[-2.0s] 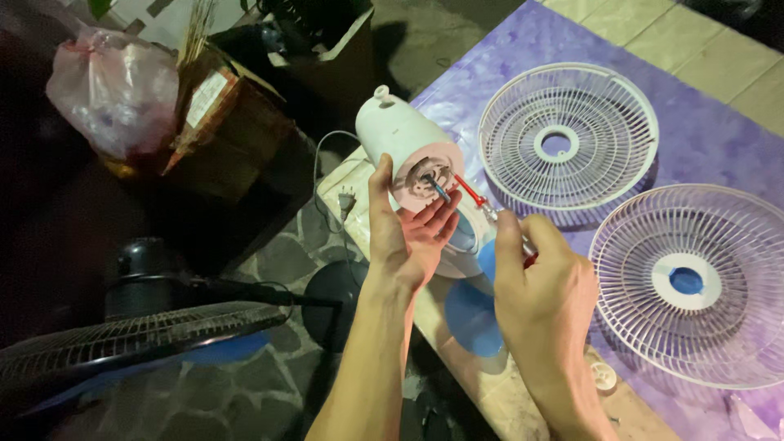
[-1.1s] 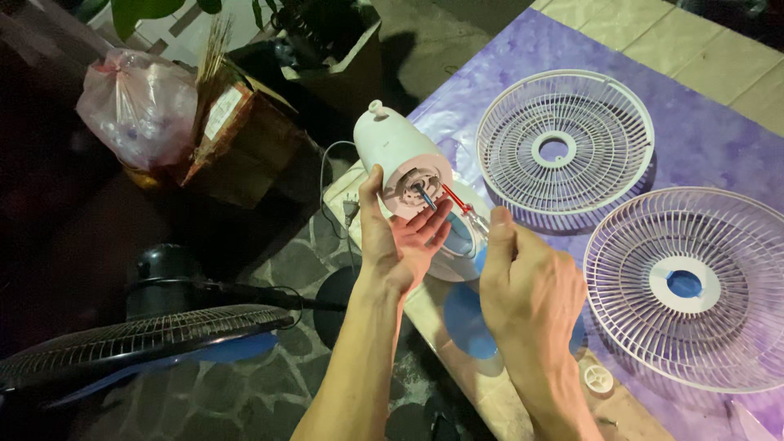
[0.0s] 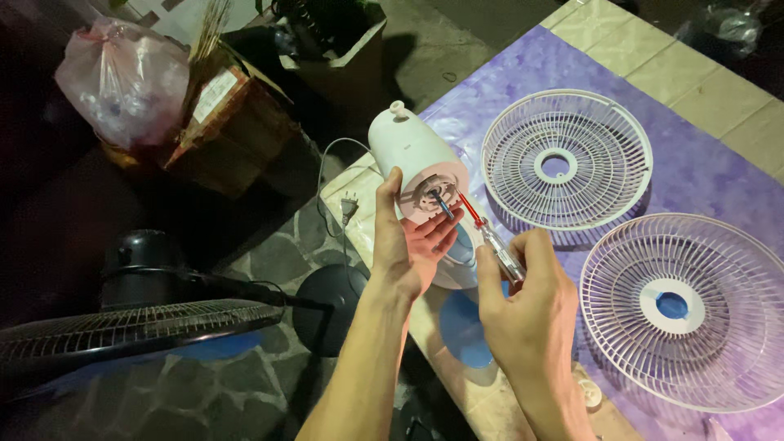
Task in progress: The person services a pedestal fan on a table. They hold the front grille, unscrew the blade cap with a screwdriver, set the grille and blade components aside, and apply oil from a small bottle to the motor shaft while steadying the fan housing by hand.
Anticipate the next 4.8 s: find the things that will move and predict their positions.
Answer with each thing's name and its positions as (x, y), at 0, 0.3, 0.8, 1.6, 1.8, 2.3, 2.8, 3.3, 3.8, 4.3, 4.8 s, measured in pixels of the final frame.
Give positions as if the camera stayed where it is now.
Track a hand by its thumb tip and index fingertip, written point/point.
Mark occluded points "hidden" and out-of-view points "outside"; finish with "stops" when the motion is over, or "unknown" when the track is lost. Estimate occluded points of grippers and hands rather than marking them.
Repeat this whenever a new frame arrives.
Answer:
right hand: (481, 250)/(511, 264) (514, 235)/(513, 281) (497, 241)/(510, 268) (500, 233)/(509, 279) (501, 237)/(510, 272) (488, 240)/(516, 252) (504, 238)/(505, 277) (484, 246)/(514, 263) (494, 233)/(509, 267) (498, 238)/(509, 269) (487, 239)/(517, 251)

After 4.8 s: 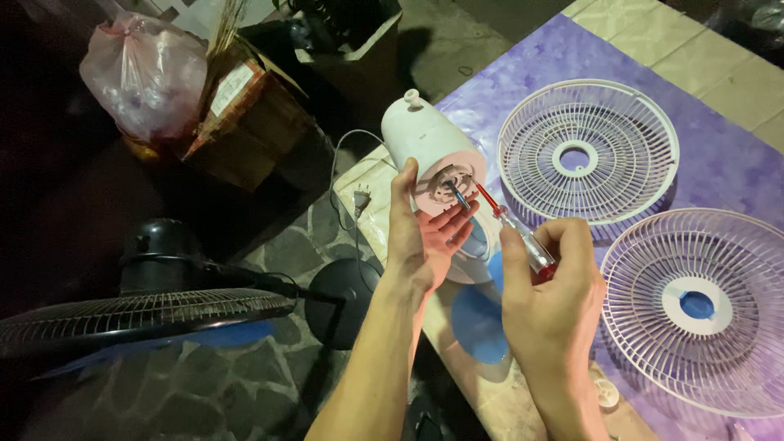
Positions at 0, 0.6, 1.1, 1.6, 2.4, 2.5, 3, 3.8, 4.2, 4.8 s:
red and clear screwdriver: (512, 227) (509, 227) (519, 228) (514, 228) (528, 231) (527, 233) (523, 231) (531, 229) (531, 229) (524, 231)
right hand: (504, 233)/(536, 245) (523, 231)/(521, 265) (512, 236)/(540, 252) (532, 223)/(536, 262) (523, 241)/(554, 247) (522, 243)/(552, 245) (563, 231)/(541, 275) (535, 237)/(551, 267) (529, 241)/(557, 254) (560, 222)/(543, 285)

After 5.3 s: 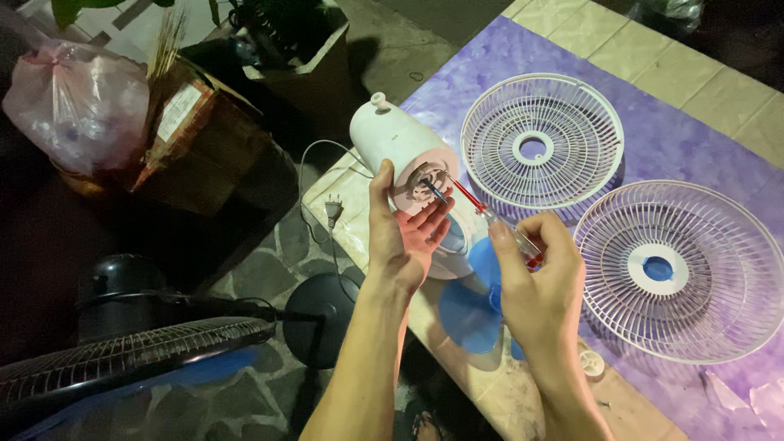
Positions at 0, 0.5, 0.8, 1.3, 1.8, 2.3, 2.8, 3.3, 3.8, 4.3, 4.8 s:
red and clear screwdriver: (495, 219) (499, 217) (490, 220) (495, 218) (496, 218) (489, 221) (493, 220) (513, 217) (490, 198) (480, 191) (476, 188)
right hand: (496, 226)/(513, 244) (492, 222)/(525, 227) (512, 213)/(508, 251) (494, 228)/(517, 234) (486, 224)/(519, 214) (505, 222)/(510, 256) (489, 229)/(516, 228) (525, 211)/(542, 205) (450, 196)/(464, 184) (442, 185)/(458, 177) (446, 182)/(454, 171)

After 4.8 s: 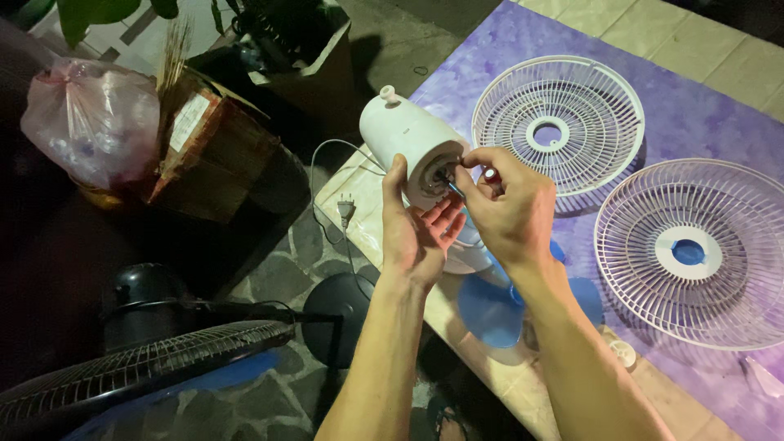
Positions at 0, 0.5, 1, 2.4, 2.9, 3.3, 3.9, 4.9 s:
red and clear screwdriver: (491, 176) (490, 176) (492, 177) (492, 180) (501, 188) (555, 302) (627, 417) (635, 396)
small metal screw: (458, 163) (459, 162) (461, 165) (463, 165) (468, 170) hidden hidden (600, 370)
left hand: (393, 166)/(447, 177) (393, 166)/(446, 177) (393, 165)/(444, 173) (394, 164)/(447, 175) (392, 162)/(446, 173) (393, 167)/(446, 174) (397, 169)/(451, 175) (452, 246)/(465, 248)
right hand: (459, 172)/(467, 160) (460, 175)/(467, 158) (460, 174)/(469, 163) (465, 174)/(469, 164) (468, 179)/(478, 170) (525, 286)/(533, 287) (600, 390)/(610, 391) (609, 366)/(625, 372)

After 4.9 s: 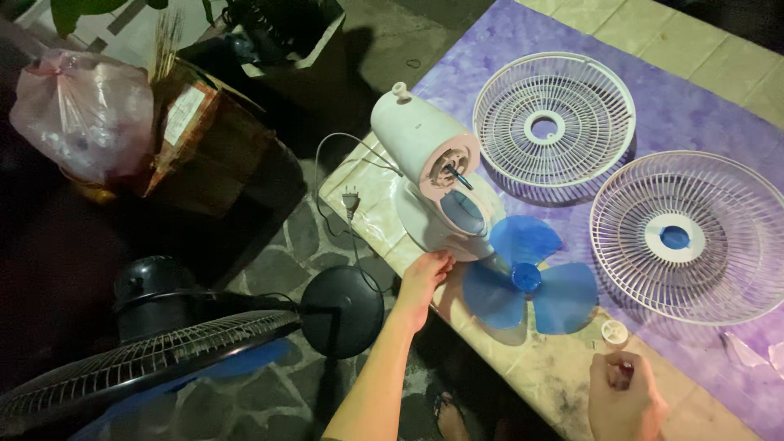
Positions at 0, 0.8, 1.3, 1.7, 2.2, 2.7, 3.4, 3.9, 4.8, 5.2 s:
red and clear screwdriver: (622, 371) (475, 260) (467, 238) (468, 233) (463, 235) (461, 232) (455, 230) (455, 232) (444, 235) (442, 241)
left hand: (453, 235)/(464, 237) (451, 231)/(452, 246) (447, 236)/(446, 250) (442, 234)/(444, 254) (440, 233)/(441, 253) (418, 232)/(421, 250) (358, 71)/(362, 76) (384, 83)/(372, 80) (395, 88)/(377, 89) (392, 94)/(384, 88)
right hand: (599, 344)/(613, 350) (494, 282)/(496, 254) (487, 260)/(490, 237) (482, 258)/(490, 234) (475, 258)/(485, 235) (472, 255)/(479, 236) (455, 257)/(478, 231) (457, 251)/(472, 233) (439, 258)/(457, 233) (434, 261)/(449, 238)

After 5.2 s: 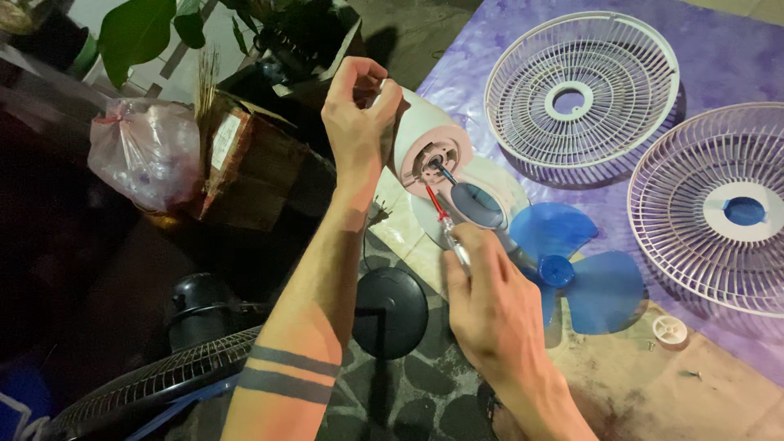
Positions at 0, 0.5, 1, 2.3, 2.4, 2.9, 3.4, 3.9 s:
red and clear screwdriver: (453, 235) (456, 234) (457, 232) (459, 221) (459, 219) (462, 221) (458, 224) (471, 220)
right hand: (447, 258)/(460, 232) (456, 258)/(473, 230) (459, 259)/(473, 231) (463, 224)/(480, 252) (465, 221)/(485, 260) (465, 228)/(481, 249) (452, 238)/(474, 241) (457, 227)/(485, 227)

